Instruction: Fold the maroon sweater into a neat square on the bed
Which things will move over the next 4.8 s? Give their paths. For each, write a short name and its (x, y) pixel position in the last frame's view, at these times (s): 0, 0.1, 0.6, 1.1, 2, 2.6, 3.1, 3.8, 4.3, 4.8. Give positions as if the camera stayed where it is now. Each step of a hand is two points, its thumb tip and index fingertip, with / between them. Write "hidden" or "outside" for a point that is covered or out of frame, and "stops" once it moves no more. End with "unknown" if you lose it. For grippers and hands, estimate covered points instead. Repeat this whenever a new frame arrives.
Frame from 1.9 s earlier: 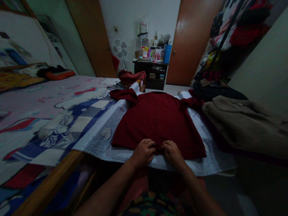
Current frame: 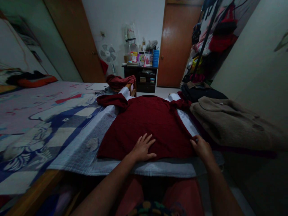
left hand: (155, 156)/(156, 141) (155, 157)/(155, 140) (158, 143)/(157, 134) (159, 147)/(156, 134) (150, 143)/(149, 134) (122, 139)/(121, 130) (130, 141)/(131, 133) (146, 133)/(142, 126) (153, 125)/(154, 120) (154, 126)/(153, 120)
right hand: (190, 140)/(191, 140) (192, 140)/(193, 140) (165, 136)/(164, 130) (164, 137)/(168, 130) (156, 131)/(156, 126) (156, 131)/(156, 126) (156, 131)/(157, 125) (156, 131)/(157, 125) (156, 131)/(157, 125) (159, 122)/(158, 118)

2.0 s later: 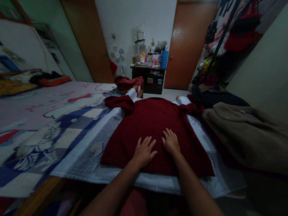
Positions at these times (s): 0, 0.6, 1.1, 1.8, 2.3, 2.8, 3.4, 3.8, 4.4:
left hand: (156, 151)/(156, 141) (127, 144)/(126, 134) (136, 146)/(136, 138) (152, 139)/(148, 130) (160, 130)/(161, 125) (161, 132)/(160, 125) (161, 125)/(160, 123) (159, 121)/(159, 119) (160, 121)/(159, 116)
right hand: (163, 138)/(163, 131) (163, 138)/(163, 131) (163, 138)/(164, 131) (163, 138)/(165, 131) (163, 138)/(164, 131) (166, 128)/(165, 124) (165, 127)/(169, 122) (169, 126)/(171, 122) (176, 125)/(180, 122)

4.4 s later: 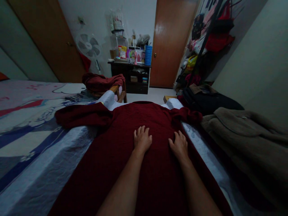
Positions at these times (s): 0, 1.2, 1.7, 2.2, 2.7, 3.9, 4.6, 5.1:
maroon sweater: (142, 143) (142, 142) (141, 138) (143, 139) (142, 138) (144, 137) stops
left hand: (150, 136)/(149, 128) (146, 133)/(147, 125) (145, 133)/(145, 126) (145, 134)/(144, 126) (146, 133)/(144, 126) (145, 133)/(143, 126) (142, 130)/(139, 124) (136, 122)/(131, 117)
right hand: (171, 139)/(175, 132) (162, 134)/(157, 130) (152, 127)/(152, 122) (158, 126)/(163, 121) (160, 126)/(164, 121) (148, 127)/(147, 121) stops

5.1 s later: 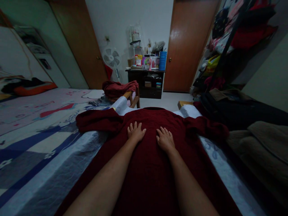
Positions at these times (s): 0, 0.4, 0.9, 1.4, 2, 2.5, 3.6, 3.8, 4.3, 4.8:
left hand: (145, 129)/(141, 124) (152, 130)/(151, 124) (152, 129)/(150, 124) (154, 129)/(155, 123) stops
right hand: (157, 136)/(157, 130) (157, 136)/(157, 130) (158, 136)/(157, 130) (158, 136)/(157, 129) (158, 126)/(158, 121) (159, 125)/(163, 119) (171, 124)/(175, 120) (171, 123)/(176, 119) (169, 124)/(173, 118) (162, 126)/(166, 121)

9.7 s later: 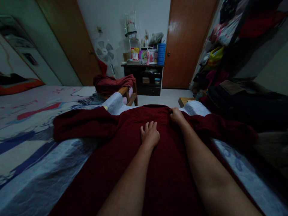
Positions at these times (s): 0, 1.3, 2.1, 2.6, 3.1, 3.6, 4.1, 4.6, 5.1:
right hand: (172, 114)/(169, 112) (167, 116)/(172, 113) (169, 118)/(175, 115) (169, 116)/(176, 114) (170, 116)/(176, 114) (172, 119)/(175, 118) (169, 130)/(168, 125) (164, 130)/(167, 123) (155, 132)/(155, 125)

